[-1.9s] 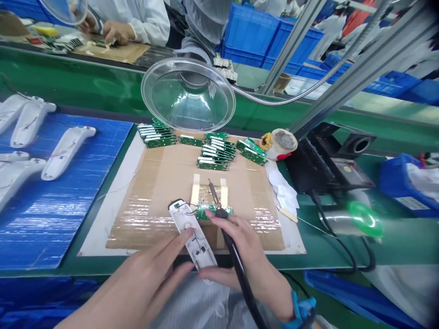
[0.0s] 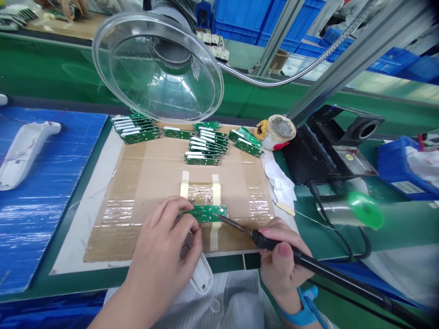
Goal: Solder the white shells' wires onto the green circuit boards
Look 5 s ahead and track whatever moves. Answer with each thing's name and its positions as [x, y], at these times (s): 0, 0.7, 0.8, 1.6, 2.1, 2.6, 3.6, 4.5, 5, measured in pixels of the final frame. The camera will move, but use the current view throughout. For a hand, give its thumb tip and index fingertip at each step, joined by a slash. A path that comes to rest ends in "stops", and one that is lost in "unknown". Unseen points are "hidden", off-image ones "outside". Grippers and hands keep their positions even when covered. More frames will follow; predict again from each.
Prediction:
black soldering iron: [292, 254] [351, 205] [311, 170] [249, 235] [277, 274] [285, 272] [285, 268] [296, 270] [295, 267]
white shell with wires: [195, 260] [181, 269] [184, 266] [193, 264] [193, 267] [194, 267] [193, 268] [188, 266] [189, 269]
left hand: [193, 225]/[197, 233] [189, 226]/[198, 233] [189, 229]/[201, 234] [193, 222]/[200, 229] [192, 222]/[197, 231] [193, 220]/[196, 232] [194, 219]/[197, 231] [180, 244]/[188, 252] [187, 239]/[197, 251]
right hand: [275, 241]/[257, 234] [324, 183]/[322, 169] [298, 159]/[295, 147] [227, 221]/[227, 202] [260, 260]/[240, 250] [266, 257]/[248, 249] [266, 252]/[248, 246] [276, 251]/[254, 244] [278, 249]/[254, 242]

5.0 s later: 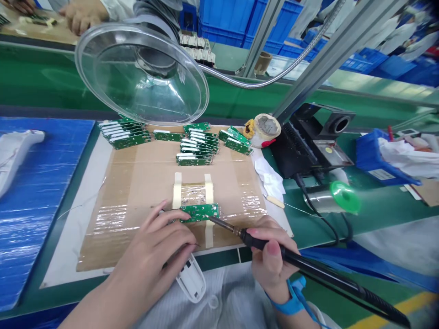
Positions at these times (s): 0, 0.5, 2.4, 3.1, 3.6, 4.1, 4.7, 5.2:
black soldering iron: [283, 253] [271, 256] [258, 158] [217, 219] [249, 212] [251, 213] [251, 217] [249, 211]
white shell with wires: [185, 267] [189, 264] [25, 82] stops
white shell with wires: [14, 159] [14, 159] outside [154, 245] [154, 248] [146, 265] [146, 267] [142, 268]
green circuit board: hidden hidden [232, 136] [195, 216] [197, 213] stops
left hand: [183, 239]/[193, 249] [188, 224]/[191, 232] [20, 124]/[4, 131] [134, 220]/[140, 197] [171, 192]/[176, 200] [176, 205]/[172, 221] stops
right hand: [268, 239]/[246, 235] [253, 244]/[238, 239] [247, 142]/[241, 132] [207, 219]/[193, 206] [226, 199]/[222, 182] [227, 205]/[218, 210] [228, 207]/[219, 212] [222, 203]/[216, 208]

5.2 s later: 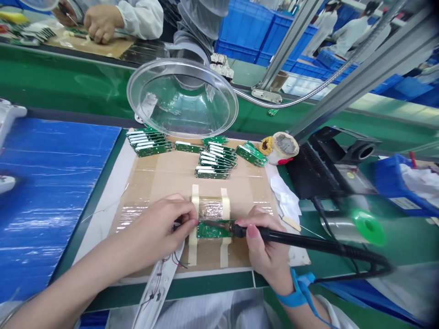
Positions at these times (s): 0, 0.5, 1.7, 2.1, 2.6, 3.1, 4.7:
black soldering iron: [273, 236] [266, 236] [283, 231] [272, 240] [269, 243] [271, 242] hidden
white shell with wires: [160, 283] [160, 283] [144, 217] [144, 215] stops
left hand: [195, 218]/[190, 232] [195, 215]/[192, 228] [180, 222]/[190, 227] stops
right hand: [243, 223]/[237, 228] [236, 223]/[234, 210] [259, 220]/[251, 215] [244, 227]/[235, 231] [242, 231]/[233, 235] [247, 229]/[237, 233] unknown

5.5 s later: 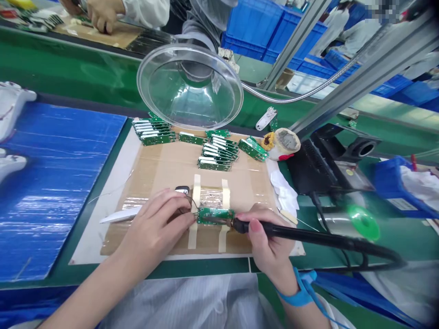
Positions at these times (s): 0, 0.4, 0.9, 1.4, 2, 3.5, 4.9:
black soldering iron: [274, 230] [267, 231] [260, 238] [234, 246] [231, 246] [288, 259] [276, 170]
white shell with wires: [143, 208] [141, 207] [141, 208] [196, 255] [208, 262] [215, 255] [156, 252]
green circuit board: [215, 217] [215, 217] [216, 216] [210, 215] [211, 215] [219, 217] [200, 213]
right hand: [245, 220]/[236, 220] [235, 221]/[228, 222] [238, 224]/[233, 210] [201, 279]/[216, 217] [199, 279]/[216, 218] [267, 246]/[254, 241] [258, 156]/[261, 142]

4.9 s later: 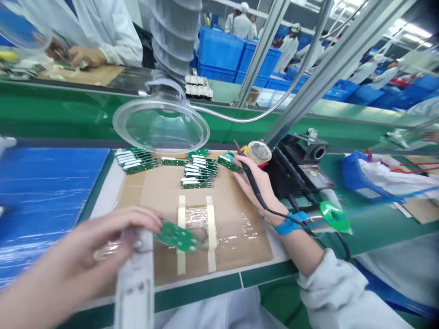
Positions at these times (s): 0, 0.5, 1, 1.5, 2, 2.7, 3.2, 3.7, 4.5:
black soldering iron: [252, 181] [269, 207] [251, 226] [255, 222] [221, 242] [228, 243] [249, 248] [252, 253] hidden
white shell with wires: [136, 283] [75, 123] stops
green circuit board: [177, 238] [70, 112] stops
white shell with wires: outside outside [92, 246] [160, 265] [160, 266] [156, 277] [156, 299] stops
green circuit board: [230, 163] [234, 209] [229, 217] [235, 213] [202, 235] stops
right hand: [235, 170]/[236, 158] [242, 204]/[246, 188] [227, 226]/[233, 202] [233, 215]/[236, 196] [205, 245]/[195, 224] [214, 237]/[206, 225] [227, 240]/[216, 240] [236, 239]/[222, 242] unknown

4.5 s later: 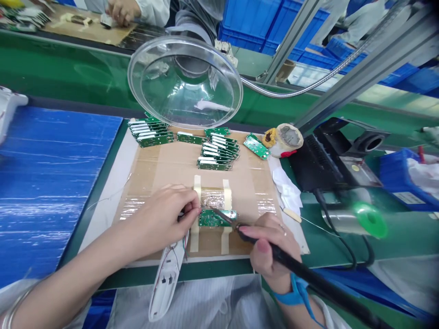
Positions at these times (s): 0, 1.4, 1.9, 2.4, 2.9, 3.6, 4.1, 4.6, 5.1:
black soldering iron: hidden [281, 232] [296, 216] [272, 230] [278, 231] [271, 233] [301, 218] [309, 185] [275, 223]
white shell with wires: [169, 271] [142, 205] [147, 201] [146, 204] [147, 202] stops
left hand: [198, 206]/[192, 217] [162, 230]/[182, 226] [185, 214]/[193, 219] [186, 213]/[192, 220] [186, 215]/[192, 221] [188, 215]/[192, 218] [188, 215]/[193, 220] [183, 215]/[196, 216] [187, 211]/[193, 213]

